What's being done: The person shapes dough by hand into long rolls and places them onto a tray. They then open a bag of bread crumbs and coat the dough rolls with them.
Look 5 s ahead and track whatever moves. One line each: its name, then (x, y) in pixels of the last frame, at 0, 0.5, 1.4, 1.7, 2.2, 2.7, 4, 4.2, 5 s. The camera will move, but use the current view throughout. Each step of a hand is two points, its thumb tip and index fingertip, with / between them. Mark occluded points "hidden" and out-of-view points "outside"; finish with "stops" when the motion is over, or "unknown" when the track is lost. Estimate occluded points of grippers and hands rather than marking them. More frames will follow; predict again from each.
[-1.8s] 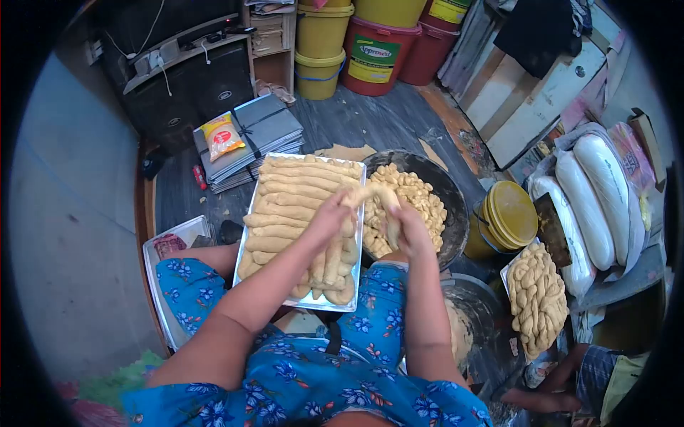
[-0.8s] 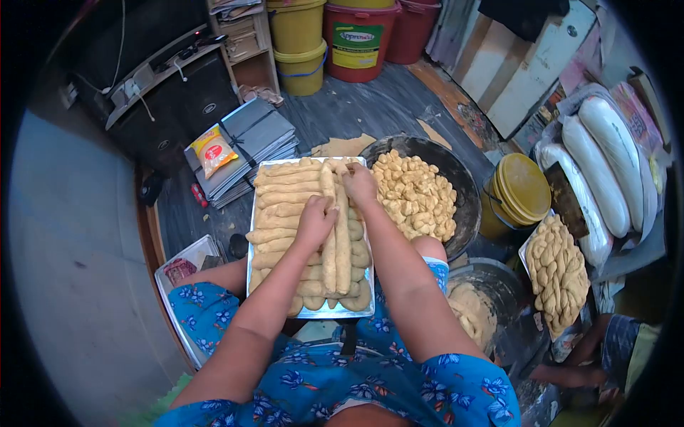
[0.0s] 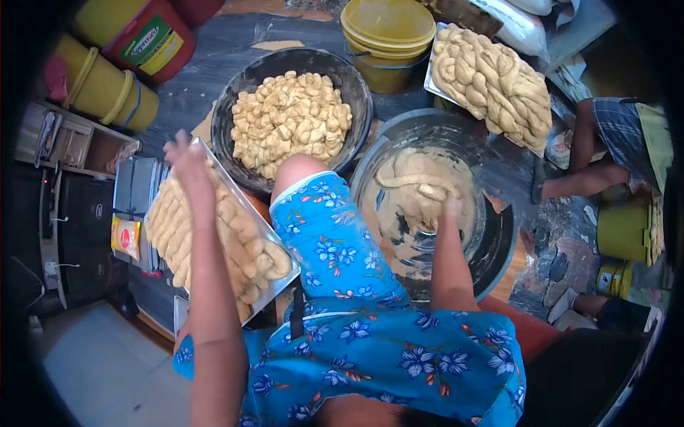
long dough roll: (415, 180) (416, 176) (379, 196) (379, 219) (378, 216) (392, 225) (316, 133) (200, 260) (210, 247)
left hand: (198, 148)/(181, 134) (373, 160)/(366, 139) (367, 165)/(360, 146) (366, 165)/(360, 149) (361, 170)/(353, 157) (363, 177)/(358, 165) (52, 209)/(71, 117) (80, 335)/(68, 269) (237, 350)/(249, 330)
right hand: (447, 189)/(453, 186) (446, 163)/(455, 154) (369, 230)/(378, 210) (390, 266)/(395, 248) (373, 252)/(380, 257) (408, 277)/(404, 274) (399, 226)/(398, 223) (403, 182)/(396, 163) (169, 175)/(170, 167)

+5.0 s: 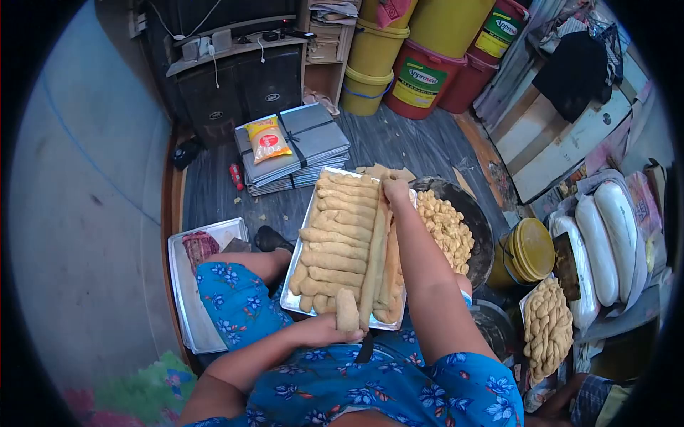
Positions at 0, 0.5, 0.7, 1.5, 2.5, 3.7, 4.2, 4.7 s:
long dough roll: (376, 254) (372, 235) (369, 243) stops
small dough roll: hidden hidden hidden hidden (451, 390) hidden (486, 332) (506, 296)
left hand: (360, 335)/(366, 329) (364, 262)/(355, 237) (366, 253)/(352, 228) (498, 304)/(501, 271) (485, 324)/(482, 314) (481, 322)/(481, 315) (496, 310)/(492, 312) (496, 299)/(496, 279)
right hand: (384, 180)/(386, 175) (366, 273)/(368, 252) (391, 293)/(394, 271) (487, 305)/(503, 296) (453, 397)/(454, 393) (404, 342)/(404, 344) (500, 332)/(493, 316) (507, 302)/(516, 293)

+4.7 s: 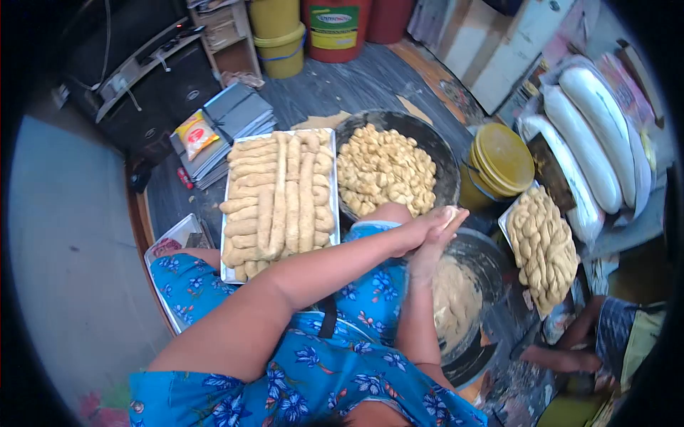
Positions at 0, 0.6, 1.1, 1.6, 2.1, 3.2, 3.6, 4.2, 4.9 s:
small dough roll: (448, 218) (271, 151) (272, 158) stops
medium dough roll: hidden hidden hidden hidden hidden hidden (438, 293) (424, 284) (394, 301)
left hand: (441, 224)/(434, 199) (288, 168)/(268, 153) (413, 204)/(413, 167) (452, 269)/(458, 251) (450, 263)/(452, 247) (450, 265)/(449, 253) stops
right hand: (441, 226)/(464, 212) (340, 182)/(358, 163) (432, 191)/(445, 181) (432, 315)/(437, 322) (460, 312)/(457, 311) (452, 315)/(457, 317) (424, 299)/(426, 299) (428, 286)/(426, 281) (382, 314)/(392, 300)

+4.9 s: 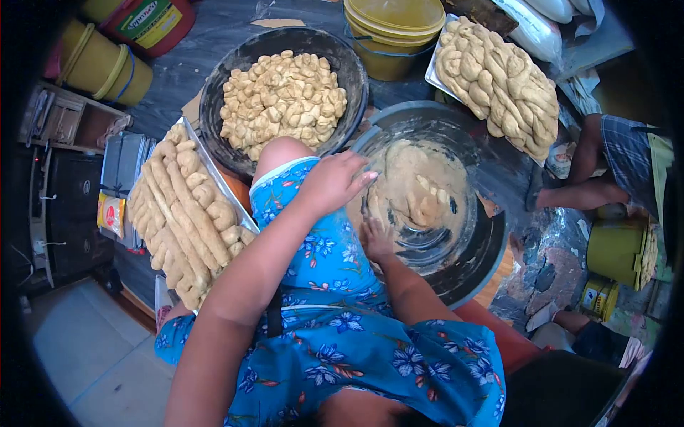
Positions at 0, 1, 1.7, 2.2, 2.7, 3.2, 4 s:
medium dough roll: (367, 222) (395, 225) (405, 260) (135, 292) (148, 281) (139, 285) (143, 290)
left hand: (372, 176)/(365, 163) (373, 187)/(365, 172) (377, 270)/(375, 234) (125, 232)/(122, 217) (146, 231)/(141, 222) (168, 258)/(159, 248) (189, 281)/(171, 270)
right hand: (362, 242)/(364, 222) (403, 214)/(394, 193) (528, 226)/(510, 183) (191, 312)/(174, 292) (198, 298)/(187, 292) (196, 293)/(185, 285) (205, 296)/(191, 289)

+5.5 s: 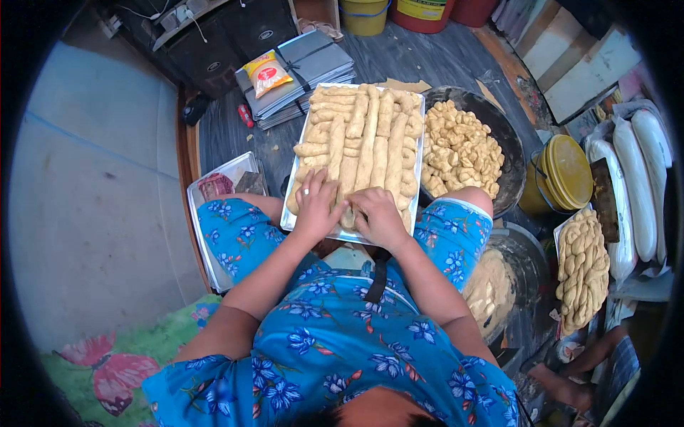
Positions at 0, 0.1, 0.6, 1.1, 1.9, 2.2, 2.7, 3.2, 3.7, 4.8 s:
small dough roll: (357, 116) (357, 116) (357, 116) (316, 113) (326, 147) (321, 150) (313, 156) (304, 161) (327, 181) (346, 167)
medium dough roll: (335, 158) (335, 157) (329, 177) (329, 177) (342, 125) (353, 124) (357, 126) (362, 118) stops
left hand: (344, 204)/(338, 189) (344, 196)/(341, 177) (353, 137)/(346, 123) (310, 115)/(313, 111) (339, 151)/(333, 133) (347, 150)/(350, 133) (352, 155)/(350, 137) (311, 172)/(305, 152) (329, 193)/(325, 169) (349, 183)/(336, 161)
right hand: (360, 215)/(352, 198) (359, 216)/(350, 198) (364, 207)/(358, 194) (362, 190)/(364, 175) (344, 95)/(338, 89) (361, 112)/(371, 95) (344, 95)/(353, 80) (365, 132)/(372, 111) (375, 186)/(378, 165) (367, 197)/(368, 179)

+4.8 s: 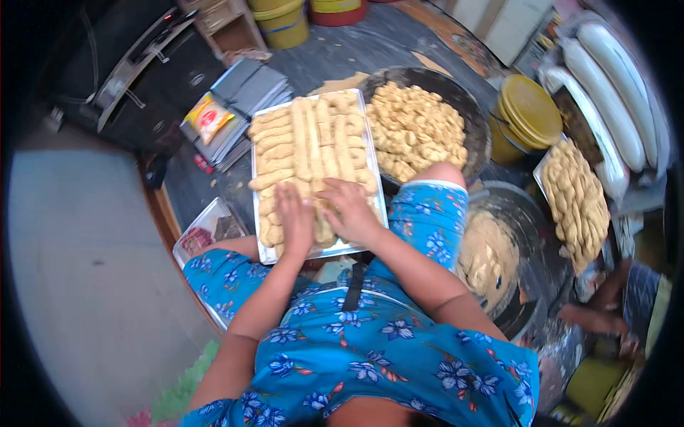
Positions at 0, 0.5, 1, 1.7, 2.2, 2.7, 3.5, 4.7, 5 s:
small dough piece: hidden hidden hidden hidden hidden hidden hidden (551, 268) (462, 243)
left hand: (307, 203)/(289, 185) (424, 182)/(416, 151) (491, 236)/(496, 218) (493, 219)/(488, 211) (494, 221)/(487, 213) stops
right hand: (325, 212)/(320, 195) (431, 165)/(439, 147) (473, 272)/(487, 274) (443, 219)/(448, 217) (424, 261)/(424, 253) (499, 271)/(500, 267) (502, 261)/(506, 259) (553, 274)/(551, 262) (464, 254)/(463, 253)

